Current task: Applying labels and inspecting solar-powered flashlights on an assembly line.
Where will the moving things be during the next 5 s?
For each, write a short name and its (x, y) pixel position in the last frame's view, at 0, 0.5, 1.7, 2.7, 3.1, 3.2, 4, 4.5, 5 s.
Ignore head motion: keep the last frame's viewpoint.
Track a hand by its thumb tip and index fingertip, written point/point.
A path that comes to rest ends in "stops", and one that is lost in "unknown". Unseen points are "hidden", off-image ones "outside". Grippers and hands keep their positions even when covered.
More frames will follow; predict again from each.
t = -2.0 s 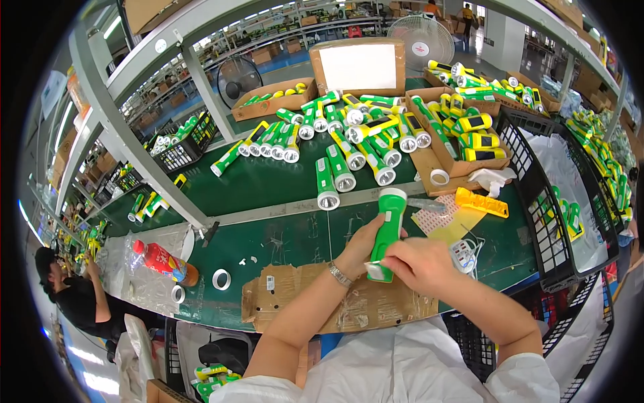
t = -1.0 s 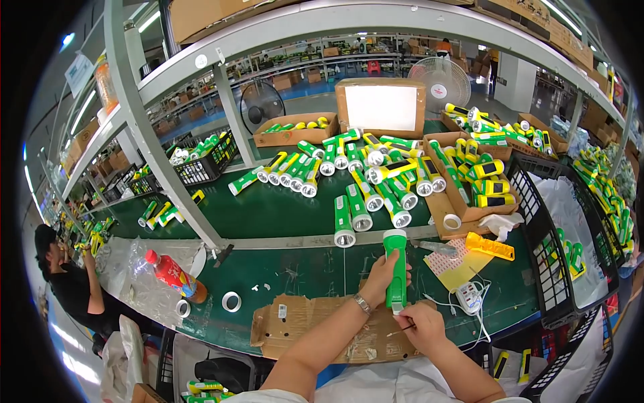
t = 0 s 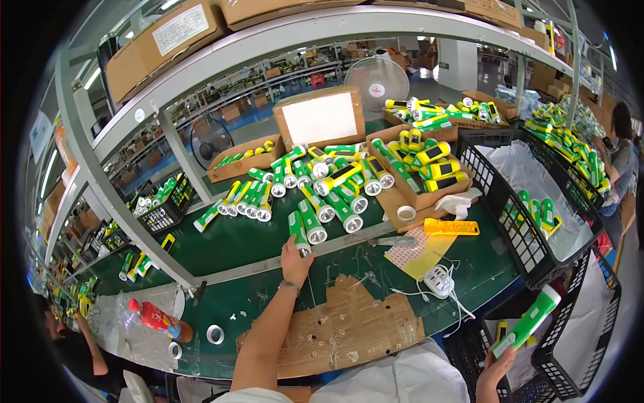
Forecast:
green and yellow solar flashlight: (299, 233) (310, 247) (377, 291) (351, 264) (362, 273) (366, 279) (362, 262) stops
thin metal pick: hidden hidden (390, 274) (412, 262) (396, 272) (386, 269) (382, 325) (375, 323) (385, 286)
white charging cable: (411, 293) (411, 293) (440, 270) (420, 293) (405, 298) stops
left hand: (314, 255)/(295, 235) (323, 255)/(301, 232) (348, 242)/(375, 247) (367, 252)/(347, 238) (356, 257)/(374, 256) (362, 263)/(381, 264) (366, 245)/(370, 247) (357, 246)/(367, 253) (355, 248)/(368, 251)
right hand: (513, 347)/(501, 345) (520, 349)/(509, 351) (391, 281)/(396, 278) (409, 272)/(414, 273) (402, 277)/(401, 272) (393, 271)/(392, 261) (380, 314)/(385, 307) (376, 313)/(381, 308) (367, 293)/(384, 281)

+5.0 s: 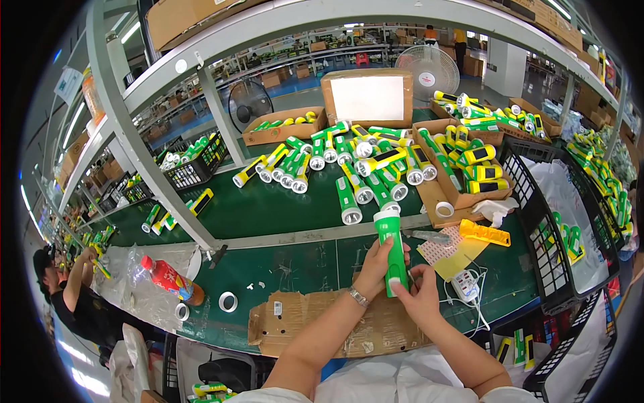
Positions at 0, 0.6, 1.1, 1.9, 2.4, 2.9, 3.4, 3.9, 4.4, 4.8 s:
green and yellow solar flashlight: (391, 253) (480, 238) (569, 231) hidden hidden hidden hidden hidden hidden hidden
green and yellow solar flashlight: (347, 200) (347, 200) (348, 199) (367, 222) (410, 276) (413, 283) (410, 260) (392, 258) (398, 277) (393, 251)
thin metal pick: (413, 281) (519, 250) (481, 268) (422, 289) (426, 266) (423, 264) (433, 252) (425, 264) (409, 284) (394, 300)
white charging cable: (449, 300) (449, 300) (449, 300) (435, 294) (485, 272) (493, 270) (489, 273) (439, 299) stops
left hand: (389, 237)/(401, 242) (404, 250)/(410, 230) (386, 239)/(384, 218) (378, 228)/(361, 204) (384, 223)/(410, 231) (397, 231)/(413, 239) (418, 261)/(405, 229) (390, 239)/(406, 243) (402, 245)/(415, 260) (398, 231)/(401, 236)
right hand: (394, 285)/(411, 276) (510, 255)/(501, 251) (574, 231)/(563, 226) (426, 297)/(432, 293) (424, 272)/(428, 268) (429, 272)/(436, 272) (426, 261)/(432, 264) (433, 276)/(429, 268) (413, 274)/(415, 265) (400, 302)/(404, 296)

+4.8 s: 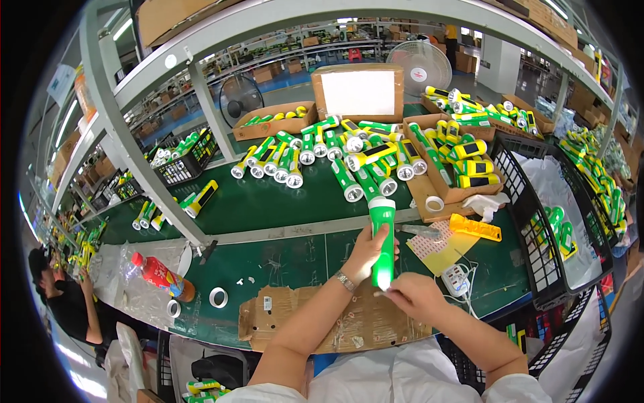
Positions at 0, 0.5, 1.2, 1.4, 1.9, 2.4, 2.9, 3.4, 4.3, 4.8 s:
green and yellow solar flashlight: (382, 244) (378, 244) (389, 242) (403, 241) (537, 216) (556, 219) hidden hidden hidden hidden
green and yellow solar flashlight: (346, 180) (346, 180) (346, 180) (346, 180) (345, 176) (363, 193) (380, 249) (403, 265) (405, 259) (376, 238)
thin metal pick: (383, 293) (381, 307) (407, 308) (412, 308) (509, 261) (458, 274) (402, 284) (420, 254) (422, 249) (428, 260)
white charging cable: (429, 292) (429, 292) (429, 292) (429, 292) (429, 292) (429, 292) (421, 296) (476, 265) (479, 266) (442, 275)
left hand: (387, 224)/(391, 229) (377, 222)/(385, 229) (391, 224)/(397, 227) (398, 219)/(412, 221) (367, 193)/(343, 196) (372, 204)/(354, 182) (354, 205)/(373, 205) (380, 216)/(401, 223) (384, 224)/(394, 215) (390, 229)/(379, 215)
right hand: (390, 295)/(394, 289) (388, 298)/(393, 293) (398, 261)/(385, 275) (424, 251)/(400, 265) (544, 228)/(528, 226) (557, 222)/(549, 215) (409, 291)/(416, 282) (419, 260)/(420, 258) (418, 255)/(423, 256) (427, 266)/(430, 267)

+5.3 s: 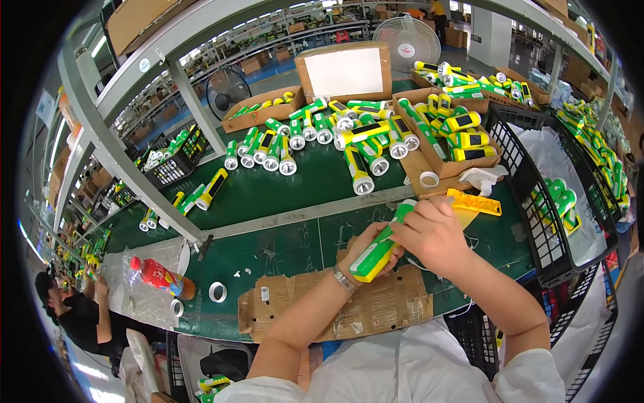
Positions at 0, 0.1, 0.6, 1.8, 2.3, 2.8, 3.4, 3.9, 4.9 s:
green and yellow solar flashlight: (383, 243) (385, 251) (381, 224) (381, 227) (408, 217) (539, 184) hidden hidden hidden
green and yellow solar flashlight: (357, 169) (357, 169) (357, 169) (357, 169) (357, 169) (360, 167) (362, 187) (375, 243) (398, 247)
thin metal pick: (409, 258) (406, 262) (387, 280) hidden hidden (513, 234) (502, 237) (413, 247) (408, 228)
white charging cable: (421, 267) (421, 267) (421, 267) (421, 267) (421, 267) (421, 267) (421, 267) (427, 259) (478, 242)
left hand: (385, 221)/(401, 233) (391, 219)/(404, 234) (389, 206)/(390, 206) (383, 208)/(390, 211) (398, 197)/(410, 194) (382, 182)/(356, 183) (376, 199)/(353, 174) (350, 193)/(372, 194) (377, 200)/(397, 205)
right hand: (400, 240)/(400, 228) (396, 244)/(398, 235) (395, 278)/(397, 270) (388, 262)/(403, 253) (434, 230)/(406, 245) (545, 196)/(528, 195) (520, 198)/(507, 195) (415, 258)/(420, 254) (416, 245)/(421, 243)

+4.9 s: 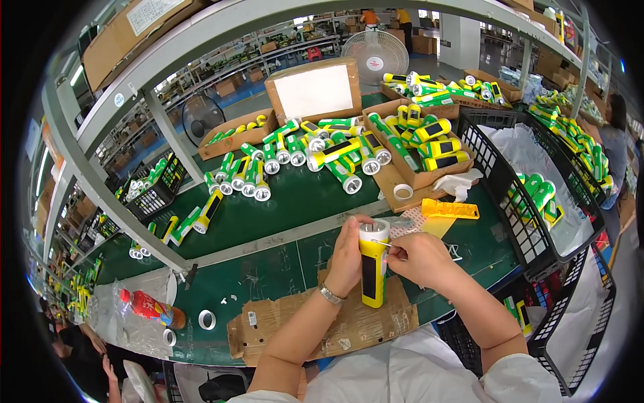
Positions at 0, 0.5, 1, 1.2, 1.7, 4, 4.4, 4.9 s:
green and yellow solar flashlight: (373, 263) (373, 247) (340, 245) (345, 247) (372, 237) (353, 257) (359, 251) (344, 248)
thin metal pick: (382, 244) (395, 231) (378, 268) (370, 265) hidden hidden (377, 275) (366, 314)
white charging cable: (450, 252) (447, 257) (399, 277) (403, 283) stops
left hand: (349, 220)/(369, 222) (386, 250)/(368, 214) (340, 242)/(331, 212) (338, 238)/(340, 214) (297, 320)/(317, 269) (353, 237)/(371, 239) (359, 233)/(371, 232) (349, 229)/(355, 229)
right hand: (392, 259)/(397, 257) (393, 241)/(401, 244) (378, 276)/(380, 270) (366, 277)/(360, 277) (379, 277)/(371, 277) (372, 241)/(369, 230) (380, 275)/(385, 273) (374, 300)/(373, 296)

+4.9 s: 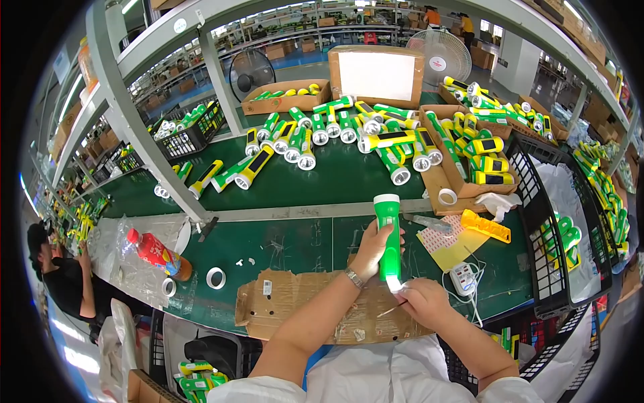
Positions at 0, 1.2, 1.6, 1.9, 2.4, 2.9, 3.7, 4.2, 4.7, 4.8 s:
green and yellow solar flashlight: (388, 239) (457, 219) (554, 214) (567, 230) hidden hidden hidden hidden hidden hidden
green and yellow solar flashlight: (386, 140) (386, 140) (388, 141) (382, 134) (395, 208) (398, 249) (412, 253) (429, 221) (395, 181) (400, 193)
thin metal pick: (389, 310) hidden hidden hidden (427, 269) (435, 252) (435, 254) (462, 215) (418, 254) hidden
white charging cable: (431, 287) (431, 287) (431, 287) (431, 287) (421, 284) (453, 268) (488, 271) (467, 281) (423, 272) (432, 300)
left hand: (392, 221)/(396, 222) (409, 188)/(417, 189) (367, 137)/(366, 151) (393, 145)/(376, 130) (375, 172)/(381, 162) (380, 196)/(402, 203) (403, 210)/(414, 210) (412, 257)/(402, 218) (372, 216)/(368, 193) (375, 227)/(375, 206)
right hand: (400, 298)/(402, 294) (473, 254)/(458, 249) (563, 230)/(546, 228) (573, 229)/(563, 223) (426, 273)/(430, 260) (432, 258)/(433, 249) (434, 259)/(438, 255) (451, 224)/(451, 228) (415, 256)/(413, 251) (412, 245)/(410, 232)

